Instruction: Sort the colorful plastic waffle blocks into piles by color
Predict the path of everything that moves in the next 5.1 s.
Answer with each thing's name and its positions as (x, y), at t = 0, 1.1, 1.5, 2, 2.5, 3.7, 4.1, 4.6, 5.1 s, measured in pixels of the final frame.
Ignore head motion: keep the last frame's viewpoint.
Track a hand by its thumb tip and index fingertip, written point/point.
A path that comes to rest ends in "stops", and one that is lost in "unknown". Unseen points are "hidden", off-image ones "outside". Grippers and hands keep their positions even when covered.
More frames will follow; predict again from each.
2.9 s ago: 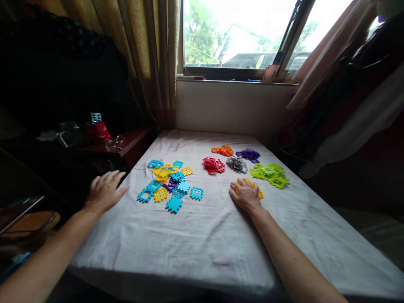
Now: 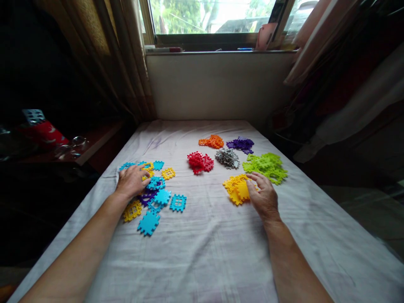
yellow window waffle block: (146, 173) (198, 179) (227, 183) (229, 186) (229, 186) (229, 186) hidden hidden hidden
yellow open waffle block: (148, 167) (148, 167) (148, 167) (154, 164) (159, 162) (223, 187) stops
yellow window waffle block: (168, 173) (168, 173) (168, 173) (168, 173) (168, 173) (170, 173) (206, 185) (244, 176) (241, 181)
left hand: (148, 179)/(149, 179) (192, 176)/(194, 173) (222, 180)/(224, 181) (161, 168)/(162, 162) (158, 167)/(158, 166) (170, 177)/(167, 171) (205, 193)/(202, 175) (186, 188)/(185, 174) (132, 194)/(130, 185)
right hand: (249, 181)/(246, 175) (257, 179)/(253, 176) (254, 179)/(250, 175) (252, 180)/(249, 176) (254, 180)/(250, 176) (251, 181)/(248, 177) (237, 183)/(234, 179) (248, 179)/(249, 174) (253, 180)/(252, 179)

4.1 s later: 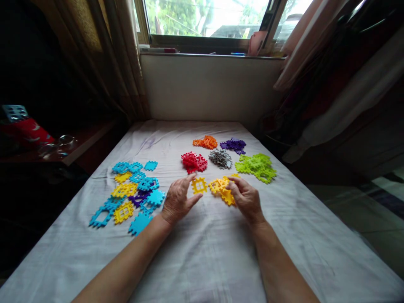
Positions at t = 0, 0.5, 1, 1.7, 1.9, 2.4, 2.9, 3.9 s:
yellow window waffle block: (199, 185) (236, 176) (234, 182) hidden hidden hidden hidden hidden
yellow window waffle block: (123, 191) (123, 191) (124, 191) (181, 200) (186, 201) (236, 183) hidden hidden
yellow window waffle block: (131, 188) (131, 188) (131, 188) (131, 188) (131, 188) (131, 189) (134, 189) (203, 185)
left hand: (198, 194)/(195, 175) (180, 188)/(179, 175) (124, 195)/(121, 186) (180, 211)/(180, 189) (187, 212)/(187, 190) (128, 192)/(123, 187) (128, 192)/(128, 183) (131, 182)/(129, 177)
right hand: (230, 183)/(227, 179) (240, 179)/(240, 174) (245, 180)/(243, 179) (196, 200)/(195, 190) (194, 199)/(192, 196) (243, 181)/(241, 179) (242, 183)/(239, 180) (212, 183)/(211, 182)

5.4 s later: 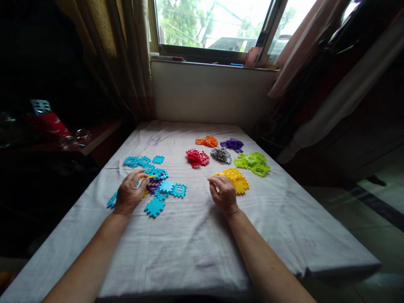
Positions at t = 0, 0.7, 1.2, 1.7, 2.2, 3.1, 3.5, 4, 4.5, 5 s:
solid yellow waffle block: (148, 177) (211, 176) hidden hidden hidden hidden hidden hidden hidden hidden
yellow window waffle block: (145, 194) (145, 192) (139, 191) (139, 189) (173, 189) hidden hidden hidden hidden hidden
purple waffle block: hidden hidden (154, 182) (154, 182) (154, 182) (154, 182) (154, 182) (154, 182) (159, 175) (164, 167)
purple waffle block: (153, 187) (153, 187) (153, 187) (153, 187) (153, 187) (153, 187) (153, 187) (153, 187) (139, 172) (134, 171)
left hand: (146, 178)/(147, 177) (157, 188)/(154, 185) (141, 193)/(137, 190) (141, 193)/(138, 183) (169, 187)/(169, 184) (164, 189)/(165, 182) (147, 191)/(150, 185) (149, 184)/(152, 182) (133, 177)/(137, 177) (129, 176)/(131, 175)
right hand: (211, 182)/(206, 181) (215, 180)/(215, 184) (239, 175)/(238, 174) (236, 177)/(234, 174) (229, 177)/(228, 171) (211, 182)/(212, 180) (218, 178)/(218, 176) (171, 183)/(167, 182) (161, 178)/(160, 177) (170, 165)/(170, 167)

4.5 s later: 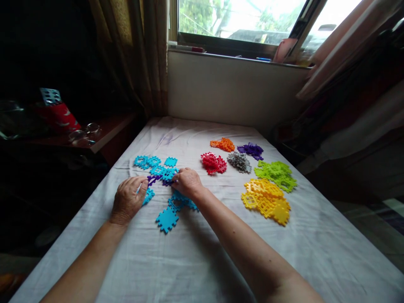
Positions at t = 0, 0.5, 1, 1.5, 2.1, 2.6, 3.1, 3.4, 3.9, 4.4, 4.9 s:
purple waffle block: (174, 183) (180, 175) (243, 145) (247, 145) hidden hidden hidden hidden hidden hidden hidden
purple waffle block: (152, 179) (147, 178) (151, 177) (158, 176) (198, 156) (248, 147) (250, 147) hidden hidden hidden hidden
blue window waffle block: (193, 203) (193, 203) (193, 203) (193, 203) (193, 203) (193, 203) (190, 200) (187, 193) (187, 162) (186, 160) (186, 158)
solid blue waffle block: (180, 194) (181, 194) (181, 194) (181, 194) (181, 194) (180, 189) (170, 185) (172, 183) (172, 183) (172, 183) (175, 181)
solid blue waffle block: (170, 162) (170, 162) (170, 162) (170, 162) (170, 162) (170, 162) (170, 162) (170, 162) (170, 162) (170, 162) (167, 169)
blue frame waffle block: hidden hidden hidden hidden hidden hidden hidden hidden hidden (140, 161) (148, 166)
solid blue waffle block: (167, 220) (167, 220) (167, 220) (167, 220) (167, 220) (171, 213) (163, 202) (157, 194) stops
blue frame waffle block: (125, 208) (125, 208) (125, 208) (125, 208) (125, 208) (125, 208) (121, 209) (129, 207) (141, 203) stops
blue window waffle block: (147, 196) (147, 196) (147, 196) (147, 196) (147, 196) (147, 196) (140, 193) (137, 191) (145, 191) stops
left hand: (145, 182)/(148, 181) (141, 181)/(142, 180) (144, 184)/(144, 183) (149, 186)/(149, 183) (161, 194)/(161, 185) (179, 218)/(185, 197) (162, 193)/(163, 186) (143, 186)/(138, 180) (141, 179)/(142, 172) (135, 175)/(134, 168) (152, 170)/(150, 166)
right hand: (173, 184)/(172, 182) (185, 170)/(184, 173) (247, 143)/(245, 143) (222, 150)/(219, 149) (203, 160)/(201, 162) (248, 146)/(249, 148) (191, 209)/(188, 198) (187, 201)/(186, 189) (186, 167)/(188, 160) (176, 162)/(176, 159) (166, 177)/(166, 174)

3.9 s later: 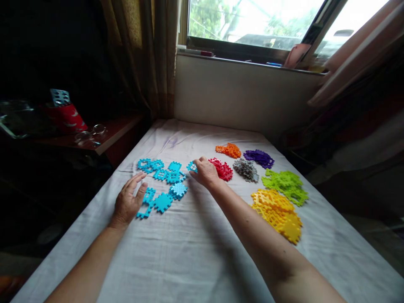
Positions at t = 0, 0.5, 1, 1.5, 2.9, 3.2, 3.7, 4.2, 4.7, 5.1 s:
solid blue waffle block: (179, 189) (179, 189) (181, 187) (183, 185) (191, 162) stops
blue frame waffle block: hidden hidden hidden (180, 186) (180, 186) (183, 186) (185, 186) (190, 169) (190, 169) hidden
solid blue waffle block: (175, 167) (175, 167) (171, 174) (174, 178) (174, 178) (174, 178) (174, 178) (174, 178) (173, 176) (185, 170)
blue frame waffle block: hidden (145, 164) (152, 169) (149, 171) stops
left hand: (145, 184)/(146, 176) (139, 179)/(138, 171) (157, 173)/(155, 169) (125, 169)/(130, 172) (131, 171)/(136, 175) (132, 172)/(136, 175) (134, 172)/(138, 176) stops
right hand: (191, 172)/(193, 165) (181, 167)/(181, 163) (170, 182)/(171, 178) (182, 189)/(183, 180) (190, 183)/(188, 180) (190, 194)/(183, 182) (191, 188)/(191, 183) (199, 172)/(196, 171) (178, 182)/(178, 181) (191, 171)/(192, 174)

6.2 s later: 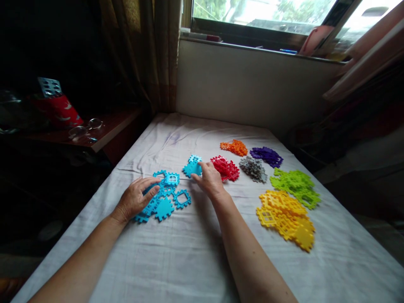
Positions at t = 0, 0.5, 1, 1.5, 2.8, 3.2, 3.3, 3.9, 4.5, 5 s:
blue arch waffle block: (182, 199) (184, 202) (192, 170) (192, 169) hidden hidden hidden hidden hidden hidden
blue window waffle block: (172, 178) (177, 183) (177, 183) (183, 187) (194, 163) hidden hidden hidden hidden hidden
blue open waffle block: (167, 190) (173, 194) (173, 194) (173, 194) (181, 193) (194, 164) (194, 164) (193, 164) hidden hidden
blue frame waffle block: (160, 177) (162, 178) (165, 180) (169, 183) (169, 183) (169, 183) (169, 183) (172, 184) (194, 165) (193, 165)
left hand: (159, 188)/(161, 183) (157, 185)/(159, 181) (158, 186)/(160, 181) (159, 188)/(161, 187) (160, 190)/(162, 189) (160, 190)/(163, 189) (160, 191)/(163, 189) (161, 194)/(165, 191) (138, 173)/(149, 176) (139, 174)/(147, 177)
right hand: (194, 175)/(197, 166) (181, 208)/(187, 193) (194, 174)/(198, 168) (181, 194)/(183, 186) (182, 199)/(183, 191) (194, 166)/(196, 159) (193, 163)/(196, 157) (171, 192)/(173, 186) (193, 165)/(197, 161) (166, 217)/(171, 205)

